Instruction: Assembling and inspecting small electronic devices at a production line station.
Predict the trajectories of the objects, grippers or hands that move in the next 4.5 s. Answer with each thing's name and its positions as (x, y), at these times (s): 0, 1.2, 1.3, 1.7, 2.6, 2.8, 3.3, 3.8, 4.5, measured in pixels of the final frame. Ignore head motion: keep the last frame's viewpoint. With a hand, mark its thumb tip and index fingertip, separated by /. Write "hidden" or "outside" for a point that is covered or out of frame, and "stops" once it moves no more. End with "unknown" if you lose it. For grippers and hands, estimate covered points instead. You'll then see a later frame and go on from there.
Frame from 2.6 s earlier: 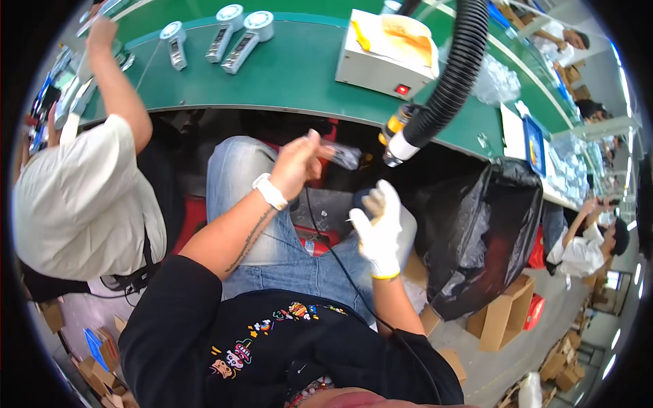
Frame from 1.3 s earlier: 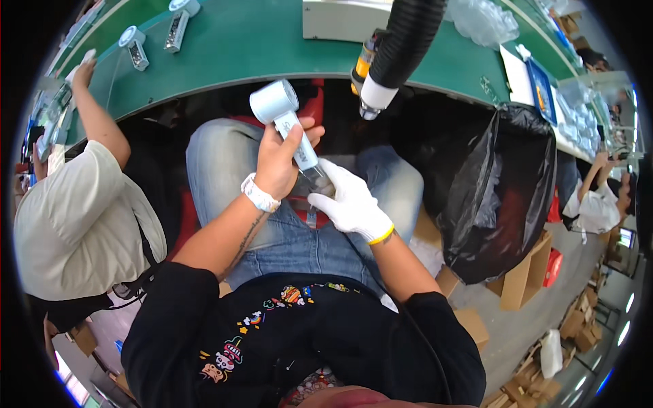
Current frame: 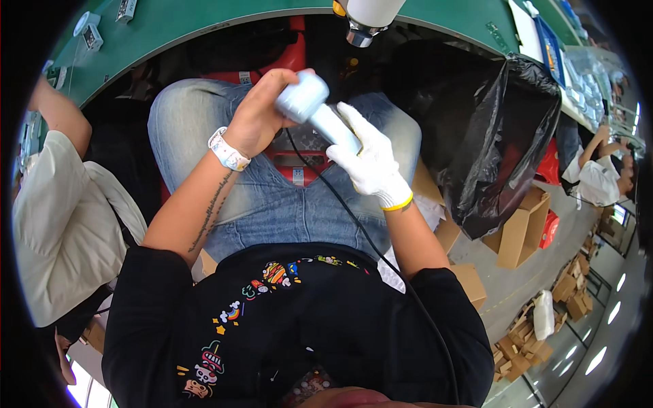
clear plastic cover: hidden hidden hidden hidden hidden hidden (346, 140) (311, 92) (317, 133)
small clear plastic bag: hidden hidden hidden hidden hidden hidden (346, 131) (316, 87) (530, 111)
right hand: (337, 142)/(335, 111) (415, 82)/(425, 66) (421, 70)/(432, 54) unknown

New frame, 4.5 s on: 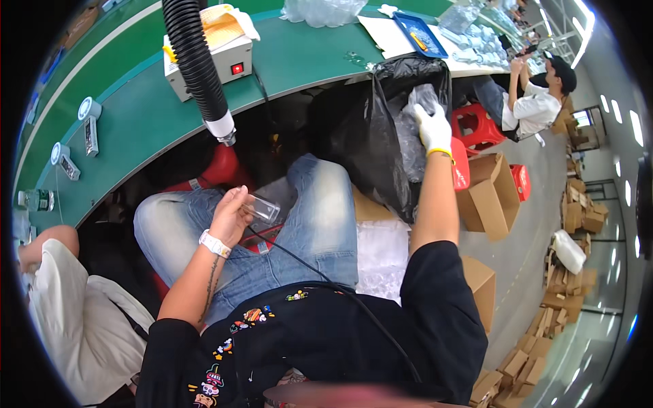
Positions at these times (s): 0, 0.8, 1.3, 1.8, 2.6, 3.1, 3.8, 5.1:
light blue handheld fan: (90, 125) (90, 125) (91, 114) (187, 204) (198, 213) (194, 219) (259, 265) (130, 40)
clear plastic cover: (260, 208) (238, 186) (252, 221) (233, 223) hidden hidden hidden hidden
left hand: (238, 186)/(244, 187) (226, 186)/(234, 188) (103, 127)/(87, 130) (200, 199)/(193, 188) (195, 201)/(172, 175) (151, 206)/(166, 181) (260, 279)/(255, 276) (146, 43)/(126, 45)
right hand: (423, 106)/(423, 106) (240, 200)/(237, 174) (252, 241)/(234, 209) (235, 241)/(227, 206) (254, 195)/(214, 217) (246, 216)/(225, 206) (278, 272)/(267, 259) (313, 180)/(316, 170)

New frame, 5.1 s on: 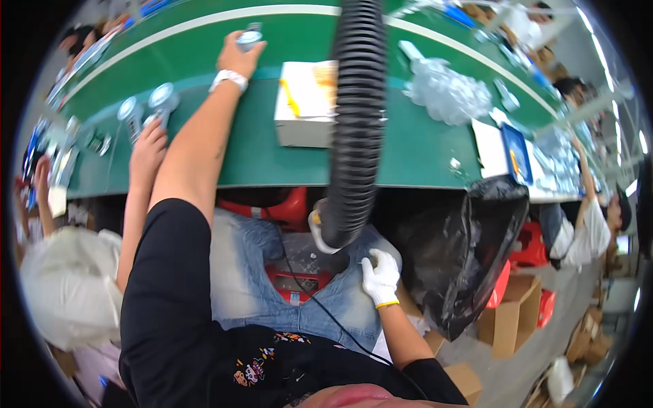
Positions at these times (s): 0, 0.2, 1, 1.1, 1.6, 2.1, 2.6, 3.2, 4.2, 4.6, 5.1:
light blue handheld fan: (249, 38) (257, 40) (111, 131) stops
light blue handheld fan: (161, 106) (161, 106) (161, 106) (161, 106) (161, 106) (161, 106) (161, 106) (161, 106) (161, 106) (164, 81) (269, 229)
clear plastic cover: hidden hidden hidden hidden (316, 250) (320, 255) (331, 263) (295, 230) (323, 250) (311, 263) (286, 289)
small clear plastic bag: hidden hidden hidden hidden (312, 248) (323, 282) hidden hidden hidden hidden hidden
left hand: (263, 47)/(242, 35) (266, 52)/(245, 37) (278, 196)/(267, 167) (283, 218)/(280, 193) (296, 220)/(317, 219) (327, 239)/(330, 227) (352, 249)/(358, 236) (303, 233)/(301, 218) (207, 133)/(190, 120) (185, 99)/(170, 87) (268, 221)/(271, 216)
right hand: (369, 260)/(375, 252) (380, 256)/(384, 250) (445, 108)/(452, 92) (452, 156)/(458, 133) (298, 264)/(310, 239) (324, 277)/(327, 266) (468, 238)/(469, 228) (390, 269)/(417, 241) (330, 246)/(321, 244) (319, 258)/(323, 241) (298, 306)/(294, 308)

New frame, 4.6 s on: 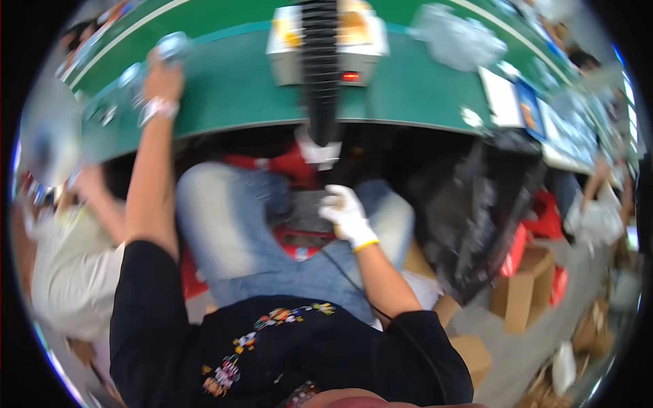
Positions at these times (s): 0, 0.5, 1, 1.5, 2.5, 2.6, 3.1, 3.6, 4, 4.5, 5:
light blue handheld fan: (170, 49) (272, 179) (261, 173) (266, 183) (314, 242) (322, 242) (340, 248) (330, 274) (333, 265) (294, 229) (248, 214)
clear plastic cover: (318, 215) (286, 235) (278, 222) hidden hidden hidden hidden hidden hidden hidden hidden
left hand: (191, 63)/(176, 54) (272, 168)/(277, 165) (258, 153)/(260, 152) (279, 186)/(251, 158) (312, 256)/(311, 221) (314, 261)/(320, 229) (334, 261)/(341, 234) (323, 280)/(340, 260) (323, 273)/(341, 254) (274, 223)/(275, 208) (227, 215)/(236, 183)
right hand: (328, 213)/(333, 195) (300, 253)/(293, 254) (289, 244)/(277, 246) (283, 220)/(285, 197) (316, 258)/(315, 242) (322, 257)/(320, 242) (337, 252)/(333, 241) (323, 265)/(320, 254) (324, 260)/(321, 253) (316, 234)/(322, 198) (376, 194)/(370, 195)

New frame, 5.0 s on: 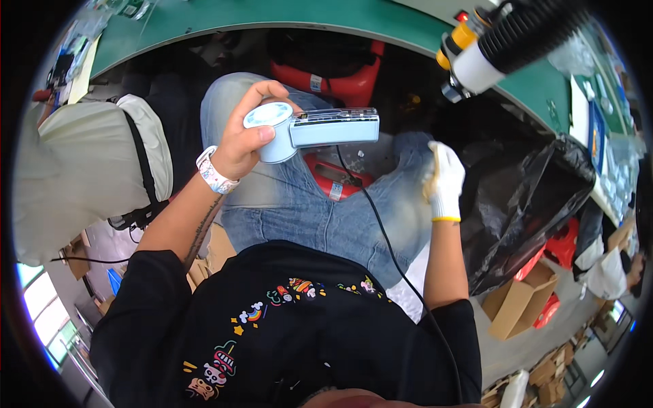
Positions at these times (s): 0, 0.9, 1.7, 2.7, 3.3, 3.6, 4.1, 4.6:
left hand: (270, 127)/(287, 90) outside outside outside outside stops
right hand: (437, 148)/(429, 146) (439, 163)/(441, 162) (438, 157)/(441, 156) (412, 162)/(417, 158) (526, 99)/(532, 97) (564, 22)/(575, 19) (537, 6)/(544, 7) (509, 47)/(529, 43)

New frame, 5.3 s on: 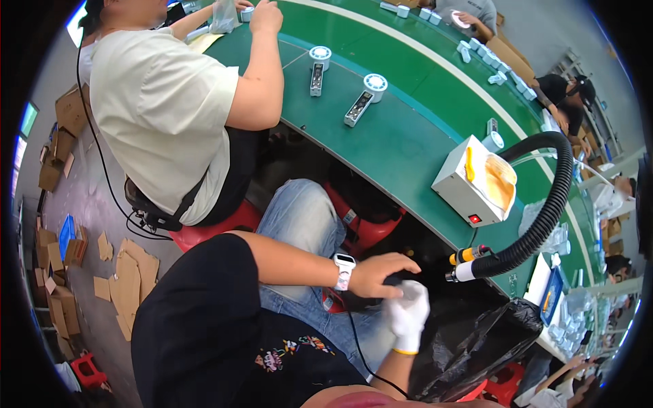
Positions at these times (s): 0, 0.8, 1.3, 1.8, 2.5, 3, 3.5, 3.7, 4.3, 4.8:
light blue handheld fan: (365, 99) (365, 99) (365, 99) (365, 99) (365, 99) (354, 134) (369, 168) (394, 183) (393, 208) (393, 195)
clear plastic cover: (404, 291) (393, 289) (389, 301) (396, 271) (410, 294) (368, 267) (367, 226) hidden hidden hidden
small clear plastic bag: (406, 292) (379, 301) (497, 341) hidden hidden hidden hidden hidden hidden hidden
left hand: (399, 292)/(413, 272) (405, 293)/(422, 267) (401, 283)/(408, 280) (399, 272)/(408, 251) (399, 163)/(398, 135) (361, 151)/(376, 142) (375, 181)/(380, 172) (391, 213)/(395, 188) (400, 229)/(401, 184) (399, 214)/(400, 173)
right hand: (410, 291)/(413, 285) (377, 294)/(377, 289) (494, 347)/(497, 350) (431, 321)/(450, 311) (399, 294)/(425, 279) (359, 289)/(378, 277) (349, 247)/(368, 227) (352, 244)/(383, 219) (362, 241)/(387, 217) (383, 296)/(390, 283)

